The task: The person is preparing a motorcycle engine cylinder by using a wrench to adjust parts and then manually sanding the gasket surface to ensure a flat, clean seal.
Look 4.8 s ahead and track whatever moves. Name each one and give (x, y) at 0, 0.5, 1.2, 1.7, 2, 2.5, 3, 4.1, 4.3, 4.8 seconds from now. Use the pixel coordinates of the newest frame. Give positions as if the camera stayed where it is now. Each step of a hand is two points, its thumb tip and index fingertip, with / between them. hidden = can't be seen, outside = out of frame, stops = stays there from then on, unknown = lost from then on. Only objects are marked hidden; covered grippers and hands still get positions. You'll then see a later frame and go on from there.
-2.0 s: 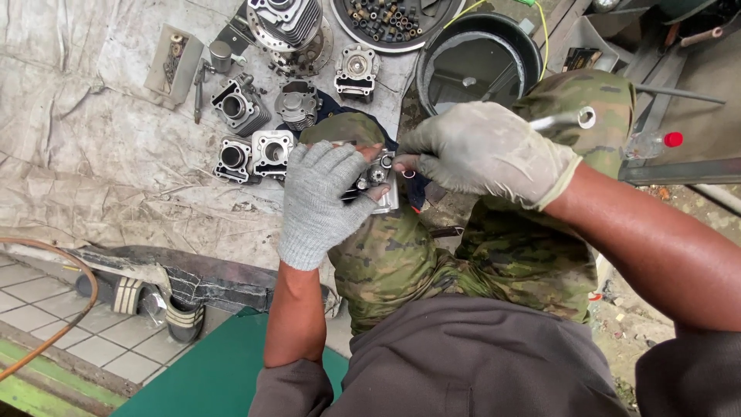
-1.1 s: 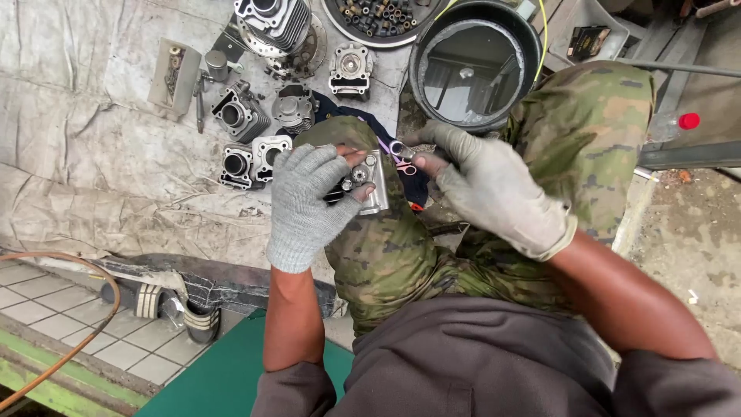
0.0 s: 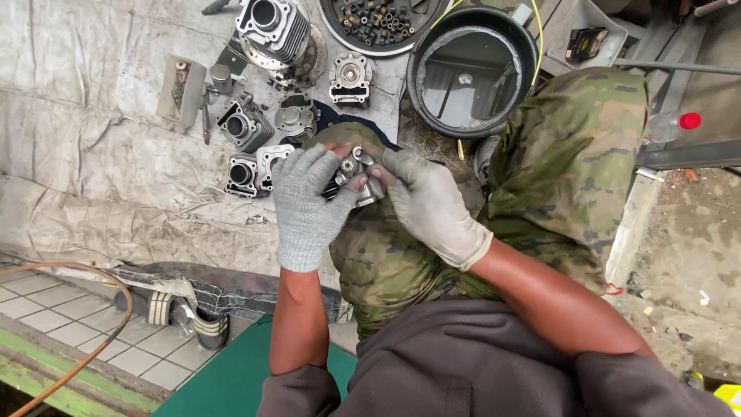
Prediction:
steel ring wrench: (411, 195) (457, 155) (455, 157) (401, 205) (450, 198) (465, 167) (458, 149) (480, 171) (474, 159) (468, 154)
left hand: (365, 179)/(350, 153) (371, 188)/(357, 161) (366, 180)/(360, 154) (359, 169)/(352, 139) (369, 182)/(358, 151) (377, 187)/(368, 158) (378, 187)/(369, 150) (377, 198)/(361, 163) (375, 194)/(361, 163) (371, 195)/(350, 171)
right hand: (371, 170)/(366, 152) (381, 159)/(371, 147) (385, 162)/(385, 152) (401, 208)/(388, 192) (439, 202)/(419, 189) (441, 160)/(435, 175) (441, 146)/(453, 179) (456, 157)/(447, 159) (438, 150)/(421, 145) (424, 166)/(413, 148)

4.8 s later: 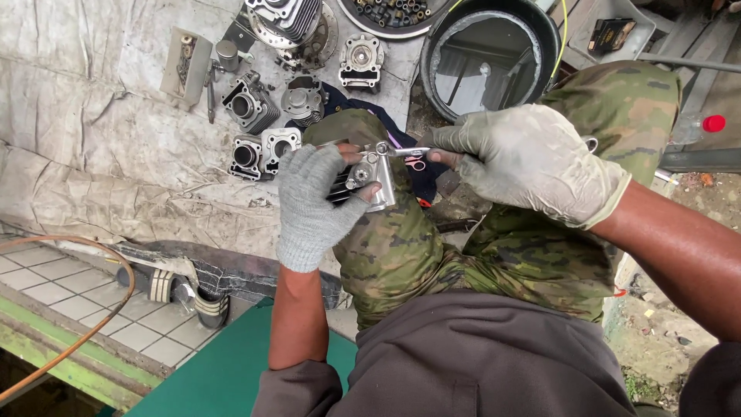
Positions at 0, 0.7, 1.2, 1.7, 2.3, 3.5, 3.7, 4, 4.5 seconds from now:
finned aluminium engine cylinder: (364, 181) (370, 177) (371, 177) (378, 177) (371, 175) (334, 174) (324, 177) (312, 186) (316, 183)
steel ring wrench: (484, 147) (484, 136) (456, 194) (462, 197) (454, 190) (407, 174) (391, 161) (377, 171) (379, 170)
left hand: (379, 185)/(358, 159) (388, 182)/(367, 158) (391, 183)/(375, 154) (396, 188)/(384, 160) (378, 207)/(372, 144) (363, 194)/(303, 159) (323, 182)/(296, 171) (299, 190)/(287, 194) (306, 189)/(297, 186)
right hand: (437, 158)/(426, 138) (434, 153)/(427, 152) (430, 180)/(418, 168) (433, 185)/(421, 179) (431, 177)/(418, 184) (381, 175)/(383, 155) (359, 165)/(362, 136) (345, 169)/(346, 155) (353, 168)/(352, 156)

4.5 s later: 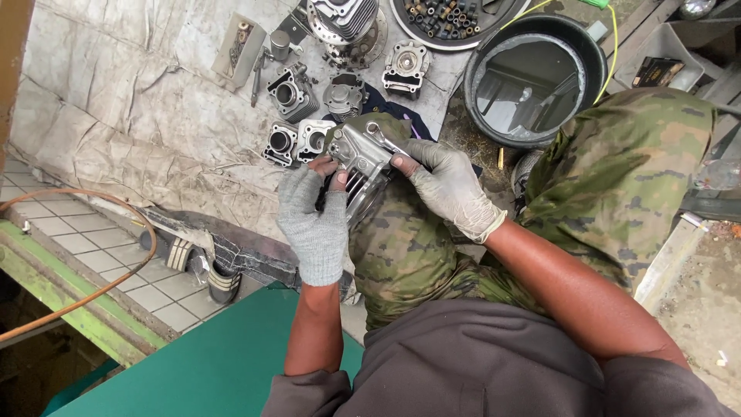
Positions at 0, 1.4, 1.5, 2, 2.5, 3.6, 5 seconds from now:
finned aluminium engine cylinder: (357, 168) (361, 169) (362, 168) (370, 162) (370, 159) (365, 167) (376, 167)
steel ring wrench: (417, 166) (443, 155) (444, 152) (451, 153) (427, 189) (460, 177) (450, 166)
left hand: (348, 170)/(340, 166) (392, 183)/(340, 146) (395, 182)/(341, 145) (398, 179)/(360, 152) (388, 171)/(352, 149) (391, 181)/(346, 131) (368, 151)/(347, 127)
right hand: (393, 160)/(393, 148) (391, 151)/(380, 155) (393, 155)/(380, 152) (409, 153)/(389, 151) (389, 192)/(377, 188) (418, 167)/(396, 148) (498, 175)/(431, 143)

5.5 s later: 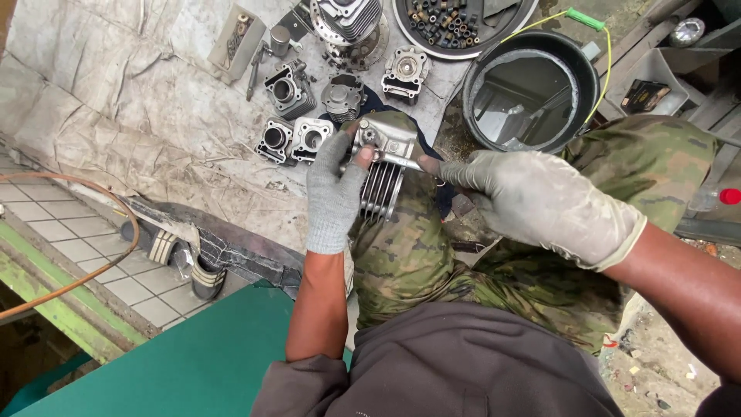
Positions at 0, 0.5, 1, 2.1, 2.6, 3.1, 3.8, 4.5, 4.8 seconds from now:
steel ring wrench: (459, 175) (422, 214) (388, 235) (459, 168) (464, 152) (471, 148) (475, 171) (470, 175) (468, 176)
left hand: (369, 151)/(356, 124) (385, 144)/(354, 128) (369, 133)/(359, 127) (362, 139)/(353, 129) (381, 143)/(350, 128) (368, 140)/(356, 131) (381, 140)/(360, 131) (391, 139)/(354, 123) (383, 146)/(370, 126)
right hand: (459, 206)/(422, 161) (427, 230)/(417, 192) (382, 236)/(365, 221) (438, 163)/(431, 158) (429, 146)/(434, 153) (431, 143)/(420, 140) (444, 164)/(431, 164) (462, 178)/(447, 167) (487, 184)/(472, 164)

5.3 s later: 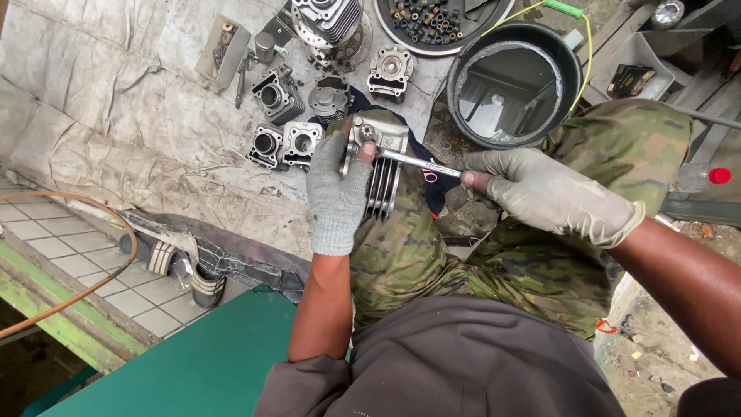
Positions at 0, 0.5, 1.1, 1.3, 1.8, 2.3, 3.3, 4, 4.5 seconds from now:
finned aluminium engine cylinder: (375, 166) (373, 165) (375, 167) (377, 168) (375, 168) (377, 166) (371, 174) (301, 214) (275, 247)
steel ring wrench: (454, 174) (455, 183) (460, 181) (459, 185) (458, 191) (457, 192) (445, 206) (459, 151) (416, 184)
left hand: (369, 149)/(342, 132) (403, 222)/(341, 130) (401, 222)/(345, 142) (403, 223)/(347, 142) (400, 217)/(344, 146) (415, 205)/(358, 145) (391, 204)/(334, 166) (338, 239)/(256, 217) (310, 273)/(231, 270)
right hand: (464, 177)/(449, 171) (464, 188)/(452, 195) (464, 186)/(457, 195) (467, 190)/(455, 204) (457, 188)/(447, 187) (455, 194)/(448, 202) (447, 213)/(436, 218) (468, 162)/(463, 159) (437, 188)/(435, 191)

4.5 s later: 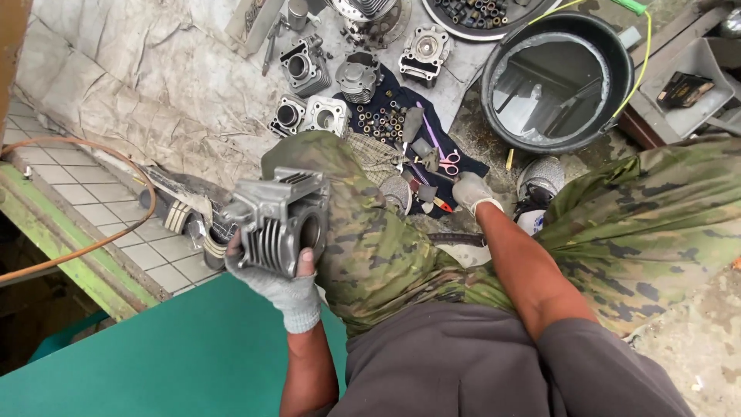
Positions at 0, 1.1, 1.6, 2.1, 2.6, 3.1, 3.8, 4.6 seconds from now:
finned aluminium engine cylinder: (281, 222) (297, 280) (278, 226) (236, 262) (241, 244) (268, 226) (324, 198) (329, 226)
steel ring wrench: (434, 174) (418, 156) (418, 156) (418, 156) (418, 156) hidden hidden hidden
left hand: (313, 253)/(235, 239) (266, 324)/(260, 271) (222, 265)/(219, 231) (215, 253)/(218, 229) (207, 241)/(213, 219) (216, 246)/(228, 218) (280, 203)/(281, 181) (326, 259)/(278, 209)
right hand: (455, 180)/(452, 183) (443, 185)/(440, 177) (432, 179)/(433, 178) (423, 186)/(425, 188) (429, 196)/(431, 198) (403, 130)/(401, 125) (390, 143)/(390, 128) (404, 142)/(400, 131)

